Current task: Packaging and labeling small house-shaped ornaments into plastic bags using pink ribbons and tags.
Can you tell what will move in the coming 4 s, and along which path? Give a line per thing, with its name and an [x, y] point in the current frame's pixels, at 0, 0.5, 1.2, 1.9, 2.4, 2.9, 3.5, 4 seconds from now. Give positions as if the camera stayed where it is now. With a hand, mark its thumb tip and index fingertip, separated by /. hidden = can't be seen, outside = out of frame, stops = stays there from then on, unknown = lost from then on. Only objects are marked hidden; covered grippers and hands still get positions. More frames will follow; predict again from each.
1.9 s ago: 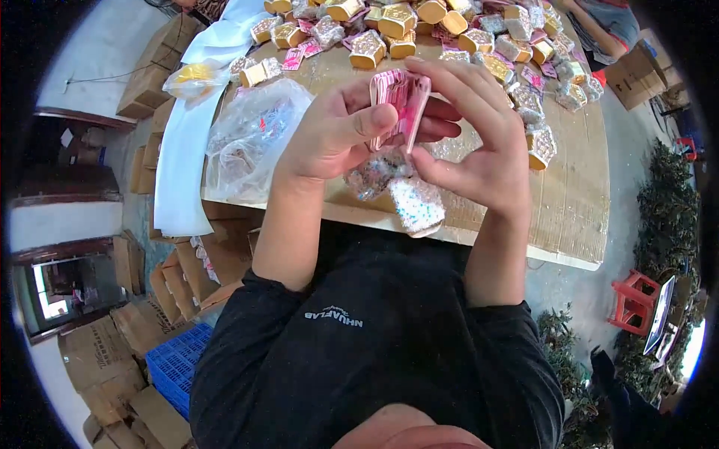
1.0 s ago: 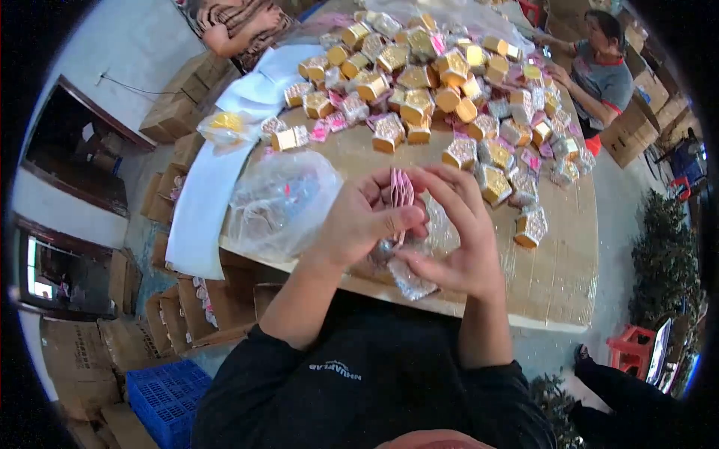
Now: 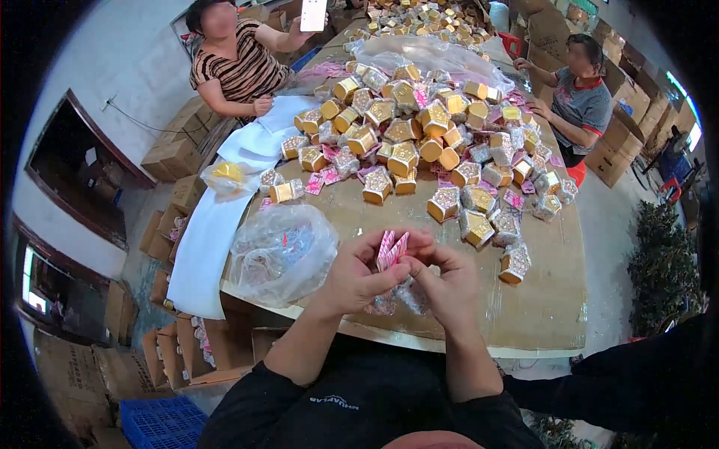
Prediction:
bunch of house ornaments with pink tags: [395, 281] [392, 284] [395, 303] [376, 316] [389, 311] [386, 268] [394, 237] [391, 262]
glittery house ornament with pink tag: [547, 207] [547, 207] [547, 207] [547, 207] [547, 207] [547, 207] [538, 194] [425, 300]
left hand: [406, 269]/[414, 231] [398, 268]/[408, 236] [402, 288]/[417, 258] [397, 316]/[411, 297] [394, 307]/[407, 292] [365, 251]/[368, 257] [362, 209]/[378, 216] [413, 287]/[396, 232]
right hand: [402, 262]/[404, 249] [404, 277]/[400, 233] [395, 289]/[394, 249] [408, 293]/[392, 274] [403, 303]/[390, 280] [492, 228]/[499, 214] [532, 193]/[533, 186] [428, 264]/[441, 229]

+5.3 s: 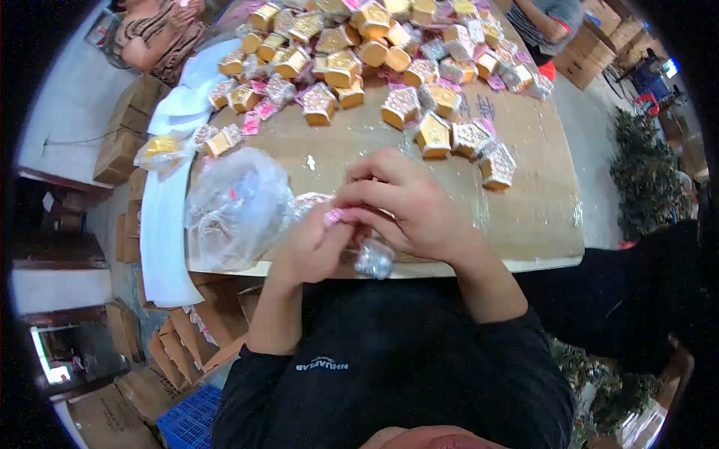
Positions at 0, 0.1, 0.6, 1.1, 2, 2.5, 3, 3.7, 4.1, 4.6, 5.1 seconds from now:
bunch of house ornaments with pink tags: [354, 238] [354, 248] [357, 238] [340, 236] [364, 213] [312, 204] [342, 217] [313, 209] [313, 216] [313, 227] [314, 229]
glittery house ornament with pink tag: [498, 167] [498, 167] [498, 167] [498, 167] [476, 195] [434, 200] hidden hidden hidden hidden hidden
left hand: [348, 227]/[365, 208] [358, 231]/[372, 205] [362, 210]/[364, 224] [311, 183]/[342, 196] [373, 198]/[359, 178] [399, 212]/[370, 163] [356, 218]/[347, 171] [372, 203]/[354, 168] [365, 204]/[353, 172] [367, 210]/[367, 186] [374, 219]/[370, 200]
right hand: [355, 218]/[346, 200] [357, 220]/[352, 205] [434, 109]/[440, 108] [483, 119]/[491, 118] [525, 128]/[517, 120] [385, 188]/[390, 174] [358, 222]/[357, 185] [363, 206]/[338, 175] [364, 214]/[342, 181] [360, 221]/[340, 187] [365, 229]/[351, 189]

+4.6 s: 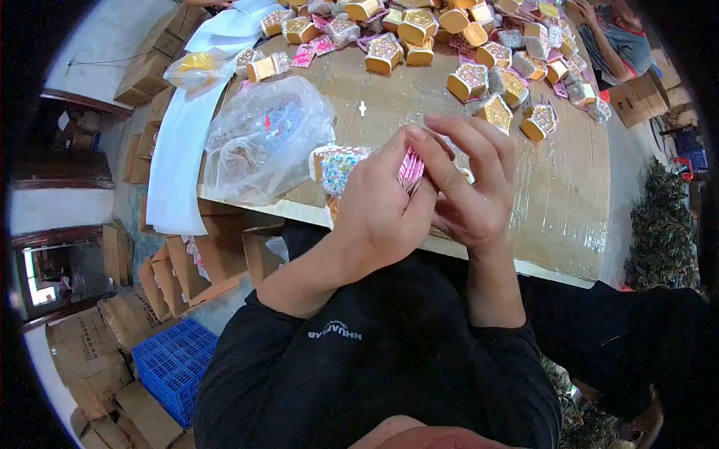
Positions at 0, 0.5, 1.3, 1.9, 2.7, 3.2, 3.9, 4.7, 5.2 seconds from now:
bunch of house ornaments with pink tags: [365, 171] [364, 173] [411, 188] [409, 209] [358, 136] [369, 171] [371, 190] [374, 200] [374, 219]
glittery house ornament with pink tag: [538, 121] [538, 121] [538, 121] [538, 121] [414, 126] hidden hidden hidden hidden
left hand: [429, 168]/[434, 143] [431, 180]/[431, 159] [400, 161]/[409, 156] [383, 152]/[392, 164] [418, 132]/[421, 93] [401, 146]/[409, 141] [420, 163]/[416, 129] [410, 157]/[420, 130] [402, 168]/[422, 156]
right hand: [419, 178]/[414, 133] [422, 188]/[423, 140] [471, 144]/[486, 113] [566, 100]/[573, 105] [407, 177]/[408, 159] [393, 178]/[392, 124] [389, 195]/[398, 130] [393, 184]/[384, 131] [398, 198]/[373, 145]

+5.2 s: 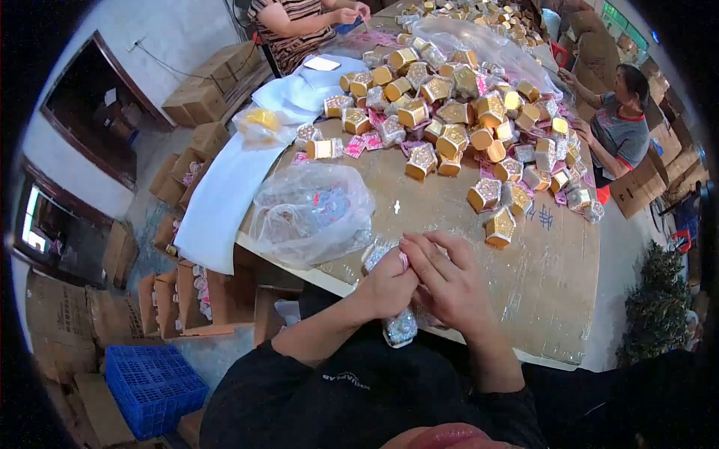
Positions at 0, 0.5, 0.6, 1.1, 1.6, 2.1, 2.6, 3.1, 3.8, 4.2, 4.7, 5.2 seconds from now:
bunch of house ornaments with pink tags: [398, 297] [403, 299] [405, 298] [407, 279] [406, 264] [403, 264] [402, 258] [384, 302] [310, 311] [315, 305] [371, 290] [417, 310]
thin string tag fastener: hidden hidden hidden hidden hidden hidden hidden hidden hidden [342, 174] [395, 141] [501, 202]
left hand: [425, 262]/[441, 254] [432, 289]/[448, 260] [429, 294]/[448, 268] [429, 291]/[442, 275] [450, 288]/[448, 261] [448, 296]/[445, 230] [448, 295]/[452, 247] [426, 301]/[433, 281] [312, 276]/[319, 291] [310, 260]/[324, 278] [364, 221]/[371, 250] [436, 246]/[434, 266]
right hand: [419, 284]/[410, 241] [440, 286]/[433, 266] [438, 286]/[433, 269] [417, 294]/[430, 265] [414, 289]/[443, 254] [413, 299]/[434, 253] [411, 294]/[442, 247] [414, 284]/[415, 261] [341, 192]/[347, 188] [337, 174]/[342, 174] [397, 136]/[396, 145] [508, 204]/[502, 199]

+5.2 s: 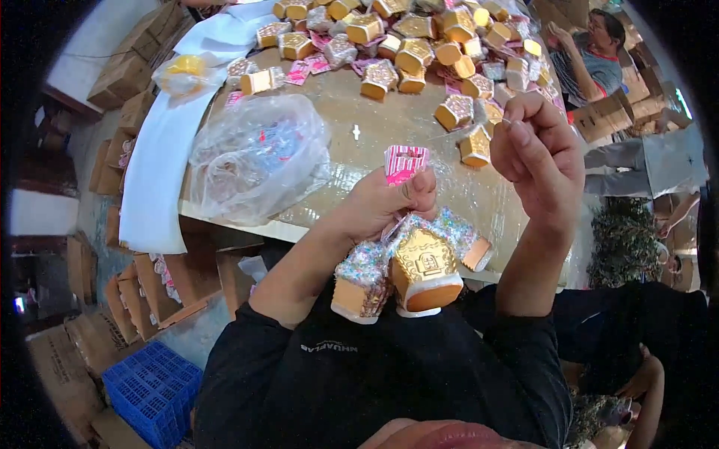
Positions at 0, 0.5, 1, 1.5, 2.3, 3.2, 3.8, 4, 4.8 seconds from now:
bunch of house ornaments with pink tags: [409, 254] [436, 269] [431, 274] [434, 275] [411, 225] [411, 198] [422, 178] [426, 179] [433, 178]
thin string tag fastener: [507, 121] [528, 151] [530, 159] [491, 193] [436, 211] [444, 150] [428, 104] [425, 103] [440, 117]
left hand: [425, 174]/[419, 198] [466, 206]/[460, 218] [464, 207]/[447, 230] [468, 219]/[453, 236] [437, 251]/[456, 234] [430, 189]/[431, 161] [422, 108]/[427, 97] [427, 112]/[431, 101] [412, 120]/[413, 115]
right hand: [516, 125]/[506, 118] [540, 156]/[529, 148] [541, 165]/[533, 159] [499, 200]/[496, 193] [468, 224]/[452, 206] [460, 148]/[452, 147] [447, 117]/[436, 115] [446, 118]/[435, 115] [458, 123]/[448, 125]

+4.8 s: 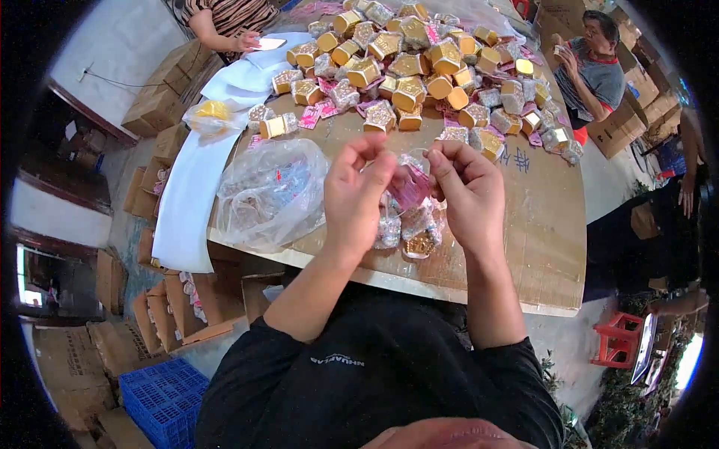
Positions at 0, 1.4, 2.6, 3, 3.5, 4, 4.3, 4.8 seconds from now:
thin string tag fastener: [413, 152] [430, 173] [416, 195] [416, 185] [414, 188] [412, 189] [411, 187] [415, 175]
left hand: [386, 158]/[389, 153] [420, 182]/[423, 177] [411, 202]/[411, 200] [410, 197]/[410, 195] [412, 199]/[415, 194] [412, 200]/[416, 196] [411, 200]/[415, 194] [407, 178]/[409, 168]
right hand: [430, 155]/[423, 157] [437, 161]/[437, 143] [493, 159]/[484, 159] [425, 188]/[421, 184] [422, 190]/[421, 184] [415, 192]/[418, 185] stops

